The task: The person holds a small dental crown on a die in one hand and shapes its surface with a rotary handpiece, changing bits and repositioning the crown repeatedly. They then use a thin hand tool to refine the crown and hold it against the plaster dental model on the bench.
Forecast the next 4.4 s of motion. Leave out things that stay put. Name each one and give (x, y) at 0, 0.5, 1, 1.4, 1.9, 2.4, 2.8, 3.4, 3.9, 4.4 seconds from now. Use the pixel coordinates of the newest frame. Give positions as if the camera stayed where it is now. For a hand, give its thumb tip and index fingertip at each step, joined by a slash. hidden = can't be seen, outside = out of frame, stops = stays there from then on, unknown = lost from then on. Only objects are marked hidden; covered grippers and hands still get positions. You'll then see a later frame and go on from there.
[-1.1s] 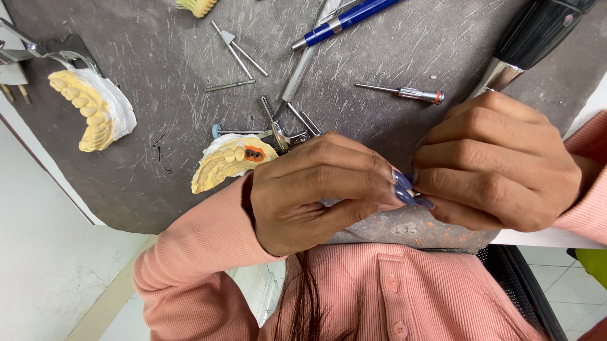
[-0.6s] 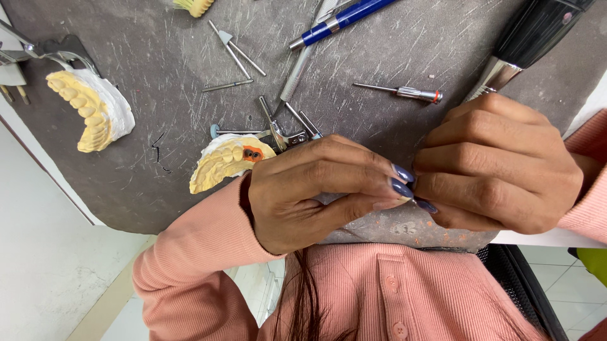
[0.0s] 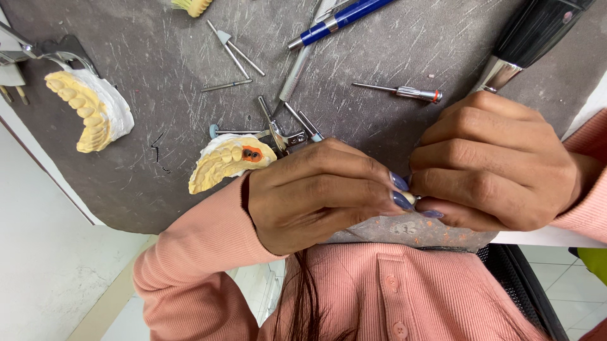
small ivory dental crown: (408, 198) (397, 213) (401, 222) (400, 224) hidden hidden hidden (417, 230) (369, 189) (363, 183)
metal bur with light blue tip: (303, 122) (303, 122) (303, 122) (303, 122) (303, 122) (290, 106) (343, 95) (333, 111) hidden hidden
black and silver rotary handpiece: (525, 40) (525, 40) (525, 40) (525, 40) (525, 40) (525, 40) (525, 40) (525, 40) (537, 30) (547, 23)
left hand: (380, 216)/(384, 195) (411, 225)/(389, 201) (400, 230)/(387, 212) (399, 216)/(411, 235) (401, 228)/(429, 228) (408, 228)/(440, 233) (405, 224)/(420, 219) (385, 238)/(414, 240) (381, 201)/(352, 176) (377, 188)/(345, 172)
right hand: (413, 204)/(416, 172) (423, 211)/(408, 188) (409, 190)/(406, 189) (417, 199)/(412, 179) (477, 75)/(469, 63) (353, 154)/(296, 117) (385, 137)/(326, 93) (374, 139)/(313, 105) (446, 116)/(406, 87) (442, 149)/(419, 100)

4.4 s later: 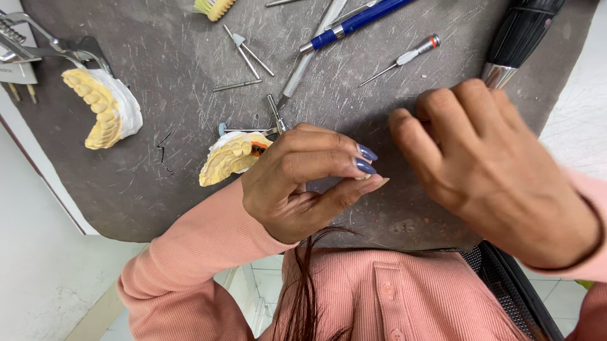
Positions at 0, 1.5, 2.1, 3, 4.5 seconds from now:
small ivory dental crown: (365, 176) (391, 158) (391, 158) (372, 155) (384, 190)
thin pointed metal bur: hidden hidden (400, 139) (397, 153) (371, 103)
black and silver rotary handpiece: (515, 40) (502, 48) stops
left hand: (377, 184)/(350, 164) (385, 173)/(388, 154) (375, 168)/(339, 137) (371, 176)/(351, 147) (361, 200)/(373, 173)
right hand: (433, 150)/(411, 106) (427, 183)/(436, 164) (422, 134)/(419, 112) (431, 166)/(404, 151) (428, 194)/(416, 170)

